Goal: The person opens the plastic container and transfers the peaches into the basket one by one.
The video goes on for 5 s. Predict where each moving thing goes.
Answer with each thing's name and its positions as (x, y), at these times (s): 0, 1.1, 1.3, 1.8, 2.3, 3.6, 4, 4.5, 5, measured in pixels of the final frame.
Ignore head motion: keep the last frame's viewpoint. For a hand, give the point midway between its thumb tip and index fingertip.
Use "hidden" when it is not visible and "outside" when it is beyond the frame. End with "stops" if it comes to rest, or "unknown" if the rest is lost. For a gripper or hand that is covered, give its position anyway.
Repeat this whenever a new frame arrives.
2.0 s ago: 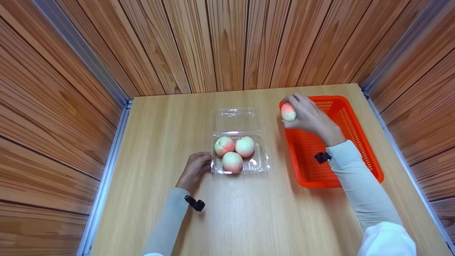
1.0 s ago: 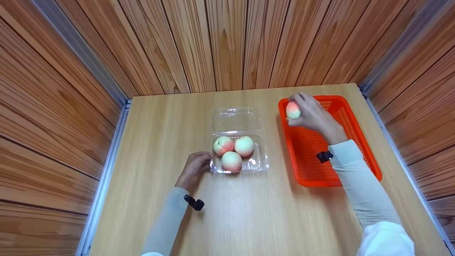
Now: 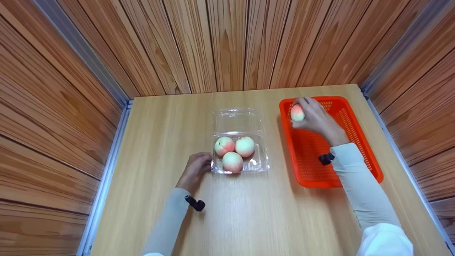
pink and cream peach: hidden (298, 118) (298, 118) (298, 121) (298, 124) (297, 127) (297, 128) stops

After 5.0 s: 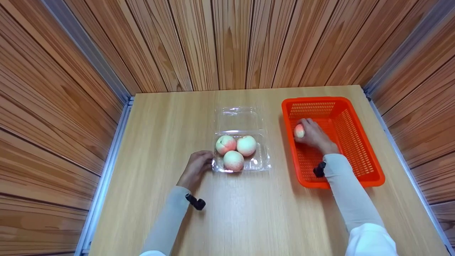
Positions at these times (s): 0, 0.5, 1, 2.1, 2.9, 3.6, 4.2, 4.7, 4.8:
pink and cream peach: (301, 131) (301, 131) (301, 131) (307, 143) stops
right hand: (300, 132) (299, 132) (300, 131) (301, 129) (300, 124) (300, 122) (299, 121) stops

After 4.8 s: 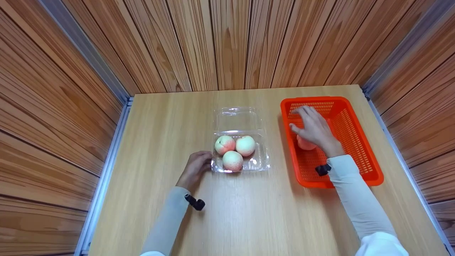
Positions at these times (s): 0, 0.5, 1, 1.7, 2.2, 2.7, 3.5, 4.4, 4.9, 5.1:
right hand: (295, 120) (291, 119) (289, 119) (285, 119) (281, 119) (277, 121) (272, 125) (263, 126) (259, 128) (258, 129)

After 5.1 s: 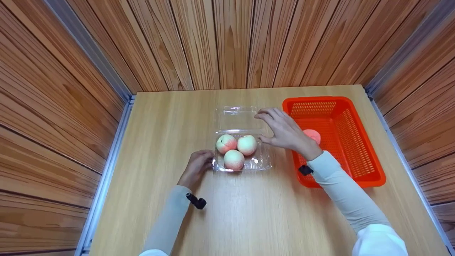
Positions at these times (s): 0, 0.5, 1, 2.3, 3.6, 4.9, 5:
right hand: (260, 128) (257, 129) (254, 130) (247, 138) (246, 145) (243, 147) (243, 148)

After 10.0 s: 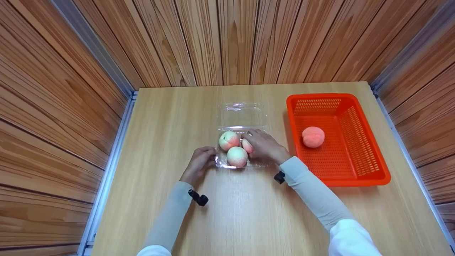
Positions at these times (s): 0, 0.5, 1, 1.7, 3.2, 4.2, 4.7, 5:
pale green and pink peach: (249, 144) (249, 144) (249, 143) (248, 142) (249, 139) (251, 137) (254, 134) (254, 132)
right hand: (246, 146) (247, 145) (247, 144) (246, 145) (247, 141) (248, 140) (251, 137) (252, 136)

